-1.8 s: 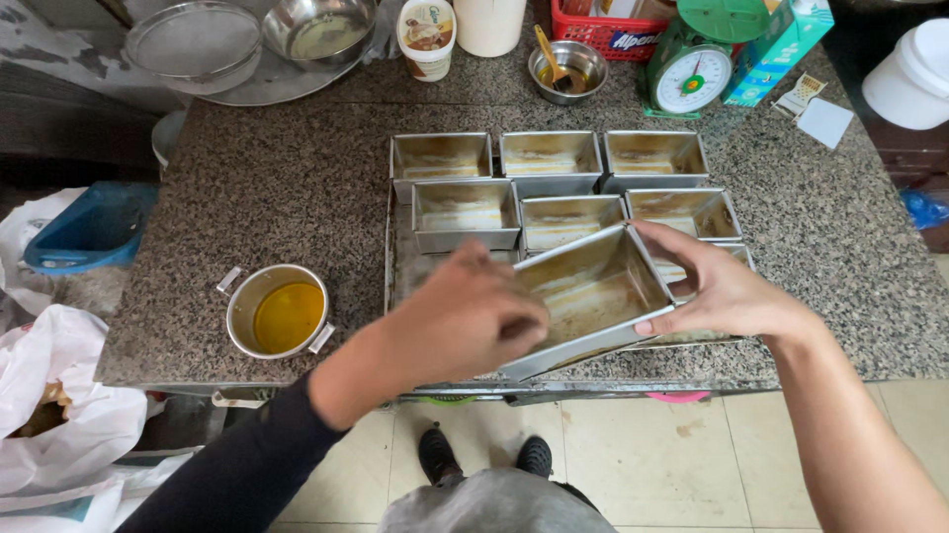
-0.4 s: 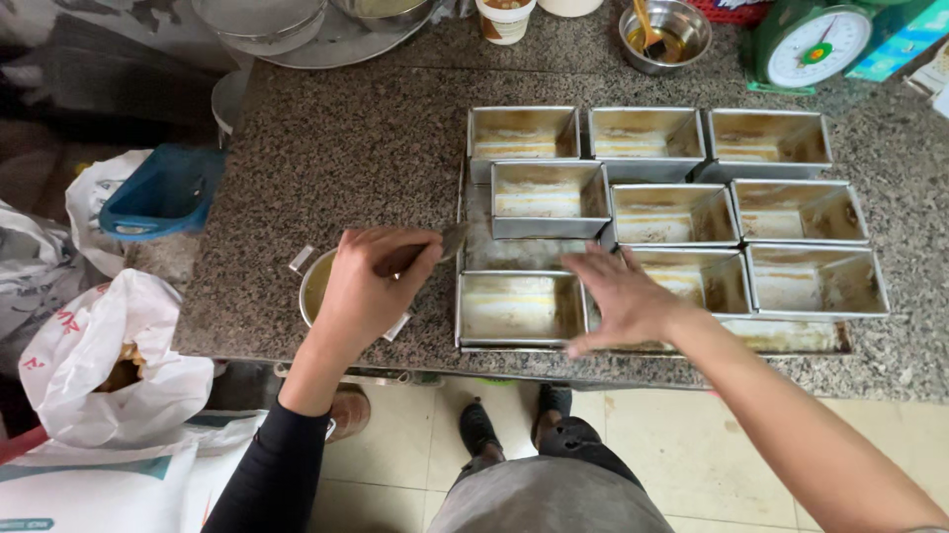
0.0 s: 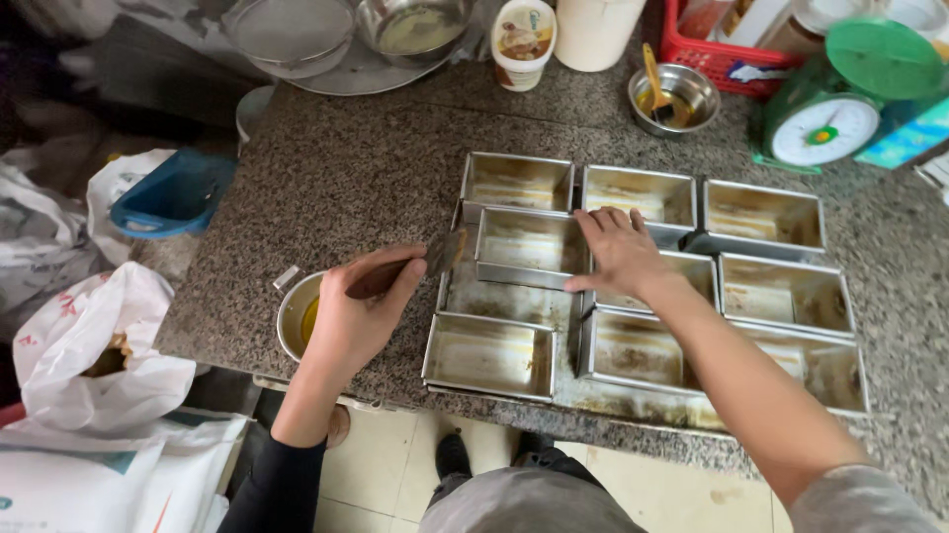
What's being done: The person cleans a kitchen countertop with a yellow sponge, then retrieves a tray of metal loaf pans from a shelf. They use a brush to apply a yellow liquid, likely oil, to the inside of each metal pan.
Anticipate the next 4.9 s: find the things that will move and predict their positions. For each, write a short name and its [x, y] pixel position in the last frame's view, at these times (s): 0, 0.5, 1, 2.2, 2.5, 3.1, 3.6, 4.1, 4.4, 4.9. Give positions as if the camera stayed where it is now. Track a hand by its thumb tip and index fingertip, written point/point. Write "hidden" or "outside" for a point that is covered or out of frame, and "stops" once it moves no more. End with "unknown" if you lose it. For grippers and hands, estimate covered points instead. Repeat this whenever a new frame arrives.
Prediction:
metal loaf pan: [531, 246] [518, 253] [455, 241] [521, 267] [623, 311] [686, 337] [701, 336] [706, 339] [709, 335] [693, 319]
wooden-handled pastry brush: [415, 264] [343, 285] [325, 301] [431, 288] [602, 304] [704, 352] [708, 344] [709, 357] [652, 294] [648, 330]
left hand: [419, 270]/[421, 254] [347, 285]/[347, 274] [333, 293]/[326, 294] [433, 292]/[446, 281] [639, 311]/[634, 307] [723, 358]/[714, 358] [727, 358]/[710, 363] [722, 367]/[710, 369] [671, 322]/[662, 320] [674, 340]/[673, 339]
right hand: [567, 292]/[581, 208] [560, 292]/[564, 203] [490, 263]/[538, 170] [532, 330]/[613, 252] [610, 382]/[720, 315] [657, 400]/[790, 352] [661, 399]/[800, 348] [668, 395]/[814, 357] [667, 397]/[819, 354] [655, 388]/[801, 344]

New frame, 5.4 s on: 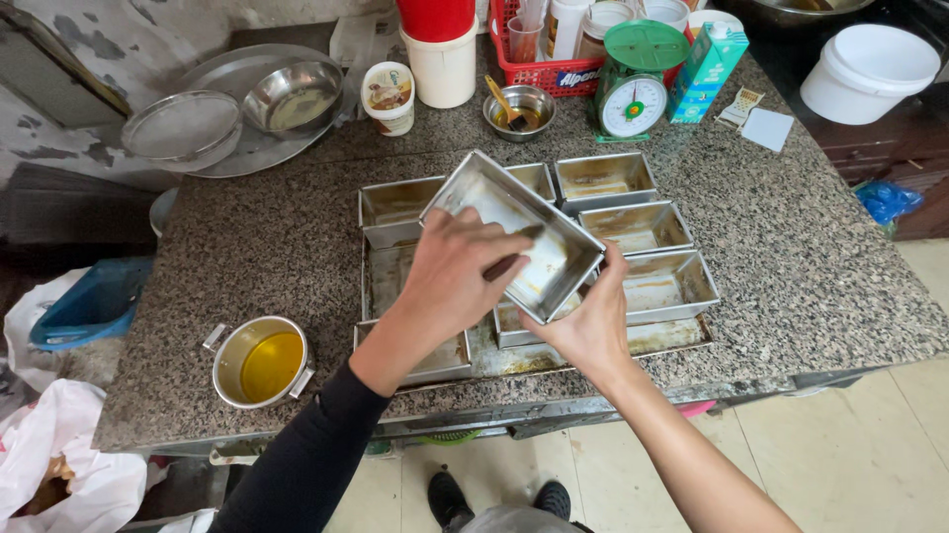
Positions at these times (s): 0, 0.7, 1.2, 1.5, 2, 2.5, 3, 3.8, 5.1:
metal loaf pan: [515, 237] [520, 244] [500, 245] [499, 241] [514, 246] [506, 270] [515, 274] [506, 267] [500, 249]
wooden-handled pastry brush: [512, 253] [464, 224] [520, 288] [513, 272] [475, 242] [469, 251] [484, 306] [460, 246] [469, 261]
left hand: [506, 250]/[511, 235] [495, 248]/[495, 247] [526, 273]/[527, 268] [516, 256]/[519, 255] [503, 240]/[504, 242] [485, 250]/[480, 249] [479, 292]/[488, 287] [481, 248]/[478, 258] [481, 275]/[482, 272]
right hand: [521, 311]/[606, 239] [520, 315]/[603, 244] [510, 317]/[594, 244] [508, 315]/[596, 242] [512, 320]/[599, 238] [529, 330]/[566, 207] [548, 331]/[571, 209] [541, 327]/[566, 204] [548, 317]/[545, 207]

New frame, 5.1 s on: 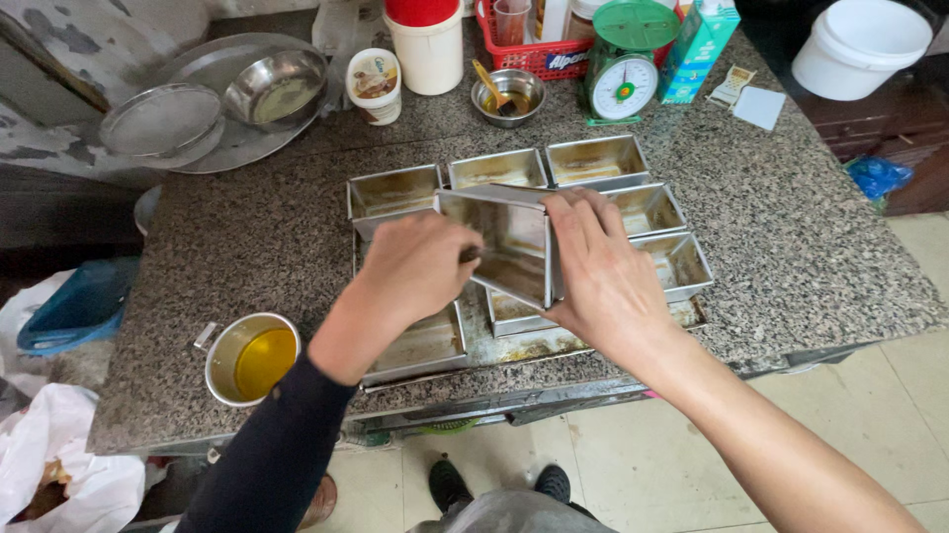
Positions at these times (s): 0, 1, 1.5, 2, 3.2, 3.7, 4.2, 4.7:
metal loaf pan: [501, 241] [500, 231] [512, 231] [545, 193] [638, 169] [650, 162] [609, 166] [632, 166]
wooden-handled pastry brush: [469, 253] [445, 233] [451, 236] [516, 216] [666, 280] [657, 319] [635, 267] [643, 308]
left hand: [481, 267]/[482, 264] [473, 226]/[472, 222] [474, 220]/[471, 216] [530, 232]/[526, 210] [671, 317]/[690, 265] [628, 338]/[669, 281] [639, 293]/[644, 264] [650, 310]/[673, 272]
right hand: [551, 310]/[547, 197] [537, 300]/[569, 182] [538, 302]/[582, 185] [548, 269]/[637, 202] [637, 264]/[628, 238] [646, 245]/[741, 237] [629, 238]/[721, 239] [629, 236]/[723, 232]

